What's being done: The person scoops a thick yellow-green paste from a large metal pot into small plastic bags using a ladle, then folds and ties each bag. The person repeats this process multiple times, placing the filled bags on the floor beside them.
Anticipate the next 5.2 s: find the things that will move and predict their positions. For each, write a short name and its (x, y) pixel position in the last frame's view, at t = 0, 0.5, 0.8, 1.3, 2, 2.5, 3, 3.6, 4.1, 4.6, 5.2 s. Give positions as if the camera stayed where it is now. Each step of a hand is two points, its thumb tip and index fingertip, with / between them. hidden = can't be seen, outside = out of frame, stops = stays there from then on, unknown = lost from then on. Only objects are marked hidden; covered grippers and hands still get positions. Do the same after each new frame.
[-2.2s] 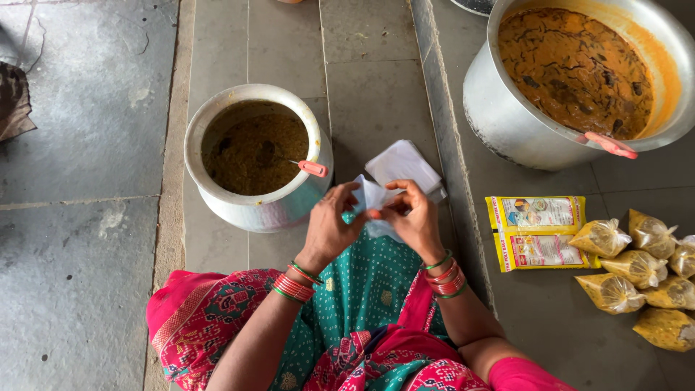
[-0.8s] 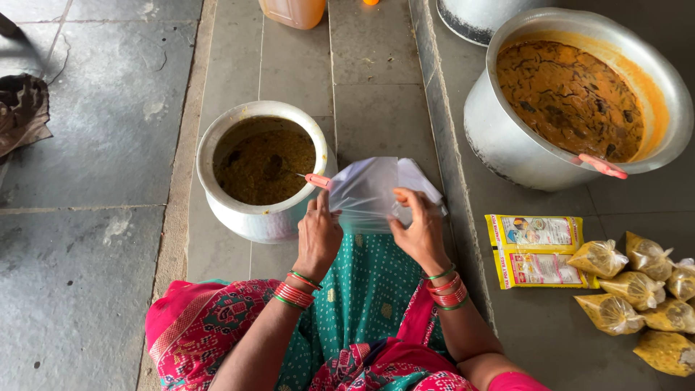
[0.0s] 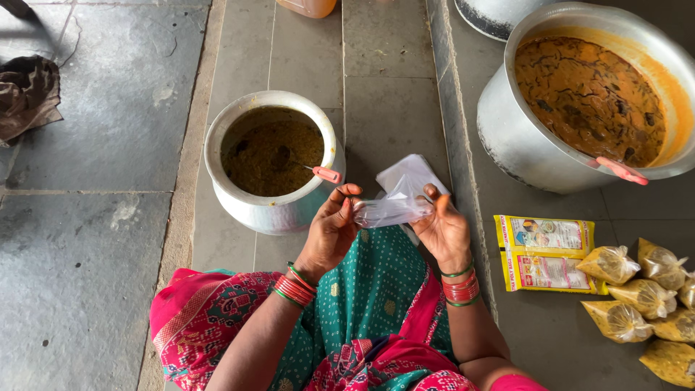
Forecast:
small clear plastic bag: (392, 204) (372, 197) (366, 212) (375, 241) (202, 207) (204, 195) (212, 180) (233, 175) (240, 172) (259, 175) (247, 164)
metal ladle with pink handle: (307, 167) (307, 167) (307, 167) (307, 167) (314, 162) (296, 182) (301, 182) (324, 176) (335, 168) (312, 172) (302, 180)
left hand: (355, 207)/(357, 190) (342, 218)/(356, 214) (341, 234)/(362, 223) (342, 241)/(361, 228) (181, 218)/(185, 205) (182, 197)/(185, 198) (195, 179)/(197, 184) (225, 173)/(213, 178) (253, 183)/(227, 169) (274, 173)/(241, 155) (265, 162)/(222, 152)
right hand: (437, 203)/(433, 193) (402, 213)/(407, 203) (395, 211)/(398, 189) (331, 212)/(324, 208) (328, 159)/(330, 158) (311, 178)/(309, 178) (352, 185)/(347, 182) (373, 192)/(371, 187) (390, 195)/(387, 187) (375, 202)/(371, 188) (369, 213)/(356, 201)

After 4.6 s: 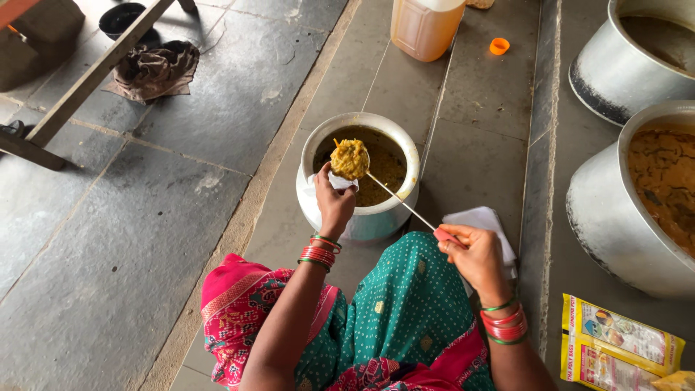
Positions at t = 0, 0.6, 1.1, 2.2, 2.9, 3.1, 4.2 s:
small clear plastic bag: (339, 182) (332, 171) (334, 167) (354, 169) (363, 182) (367, 184) (385, 180)
left hand: (353, 185)/(329, 161) (348, 173)/(315, 154) (345, 175)/(315, 156) (361, 183)/(338, 153) (363, 197)/(347, 162) (367, 196)/(355, 161) (371, 181)/(365, 169)
right hand: (441, 240)/(440, 225) (434, 248)/(425, 232) (437, 240)/(430, 229) (405, 197)/(406, 184) (381, 167)/(378, 167) (384, 173)/(383, 171) (402, 156)/(404, 159)

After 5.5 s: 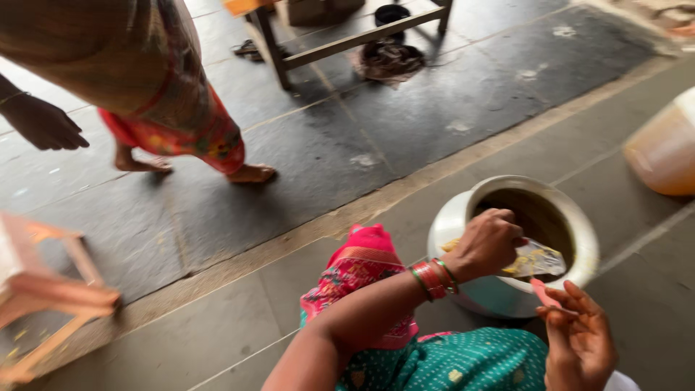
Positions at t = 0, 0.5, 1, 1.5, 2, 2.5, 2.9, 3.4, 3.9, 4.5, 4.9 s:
small clear plastic bag: (530, 261) (531, 264) (532, 262) (529, 259) (528, 258) (525, 258) (523, 257) (517, 258) (502, 256) (498, 270) (508, 271)
left hand: (522, 242)/(517, 242) (527, 245)/(518, 247) (524, 243)/(516, 245) (522, 240)/(515, 242) (520, 237)/(512, 241) (516, 238)/(509, 241) (515, 237)/(510, 239) (504, 241)/(504, 241) (494, 237)/(484, 240) (499, 245)/(489, 246) (504, 249)/(499, 248)
right hand: (550, 310)/(567, 287) (576, 313)/(610, 304) (566, 310)/(590, 303) (565, 307)/(581, 305) (560, 303)/(573, 301) (558, 302)/(570, 298) (558, 301)/(567, 299) (555, 302)/(565, 297) (521, 289)/(550, 272) (525, 279)/(533, 273) (542, 280)/(551, 266)

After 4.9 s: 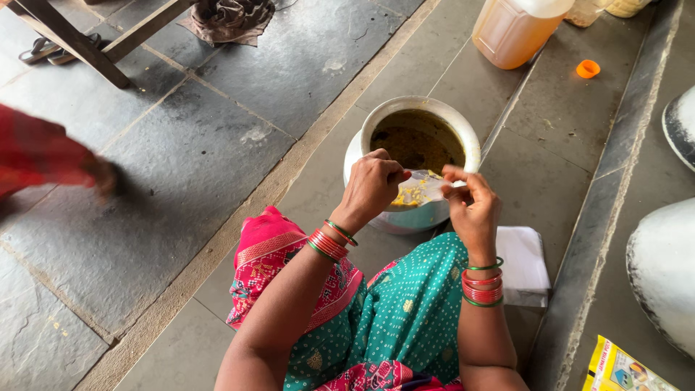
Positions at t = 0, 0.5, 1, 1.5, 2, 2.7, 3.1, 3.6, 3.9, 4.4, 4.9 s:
small clear plastic bag: (417, 190) (412, 193) (431, 239) (407, 230) (394, 179) (401, 205) (408, 207) (406, 218) (397, 214) (397, 247) (403, 246)
left hand: (407, 173)/(402, 173) (395, 179)/(400, 177) (400, 198)/(405, 201) (385, 202)/(390, 203) (375, 181)/(376, 180) (389, 195)/(402, 184) (392, 196)/(404, 198) (391, 221)/(393, 225) (379, 211)/(379, 214) (397, 231)/(398, 232) (399, 237)/(400, 234)
right hand: (445, 186)/(447, 170) (450, 185)/(436, 173) (463, 207)/(459, 202) (442, 200)/(434, 200) (422, 195)/(413, 193) (432, 195)/(431, 186) (417, 204)/(418, 191) (423, 207)/(421, 204) (416, 222)/(406, 216) (414, 220)/(409, 218) (410, 218)/(408, 218)

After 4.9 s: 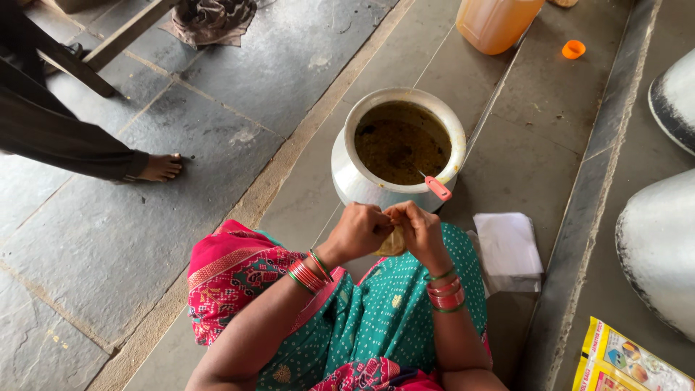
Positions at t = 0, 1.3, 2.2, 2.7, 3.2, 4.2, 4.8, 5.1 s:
small clear plastic bag: (392, 240) (387, 203) (382, 210) (398, 242) (401, 234) (383, 228) (380, 226) (389, 226)
left hand: (387, 230)/(388, 228) (388, 209)/(390, 210) (371, 198)/(378, 206) (398, 227)/(400, 220) (395, 241)/(394, 221) (381, 212)/(383, 215) (368, 202)/(374, 199) (381, 197)/(384, 204)
right hand: (397, 211)/(395, 211) (395, 216)/(398, 209) (405, 206)/(402, 207) (411, 211)/(406, 209) (410, 214)/(402, 216) (389, 218)/(390, 212) (399, 214)/(397, 216) (410, 212)/(409, 209)

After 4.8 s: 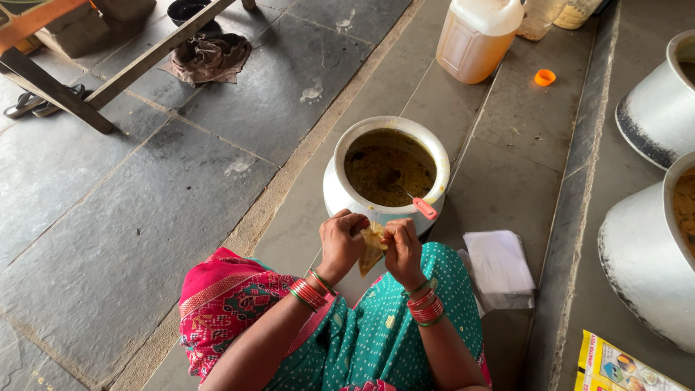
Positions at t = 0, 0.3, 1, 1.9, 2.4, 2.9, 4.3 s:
small clear plastic bag: (371, 247) (381, 247) (630, 366) hidden hidden hidden hidden
small clear plastic bag: hidden hidden hidden (494, 261) (486, 262) (446, 271) (430, 236)
left hand: (359, 224)/(365, 221) (372, 219)/(375, 226) (402, 276)/(409, 232) (388, 228)/(395, 199) (408, 236)/(409, 210) (453, 279)/(458, 256) (427, 247)/(425, 248)
right hand: (389, 235)/(387, 236) (400, 232)/(399, 229) (600, 366)/(649, 361) (478, 287)/(489, 280) (496, 278)/(502, 278) (457, 275)/(463, 266) (446, 255)/(465, 241)

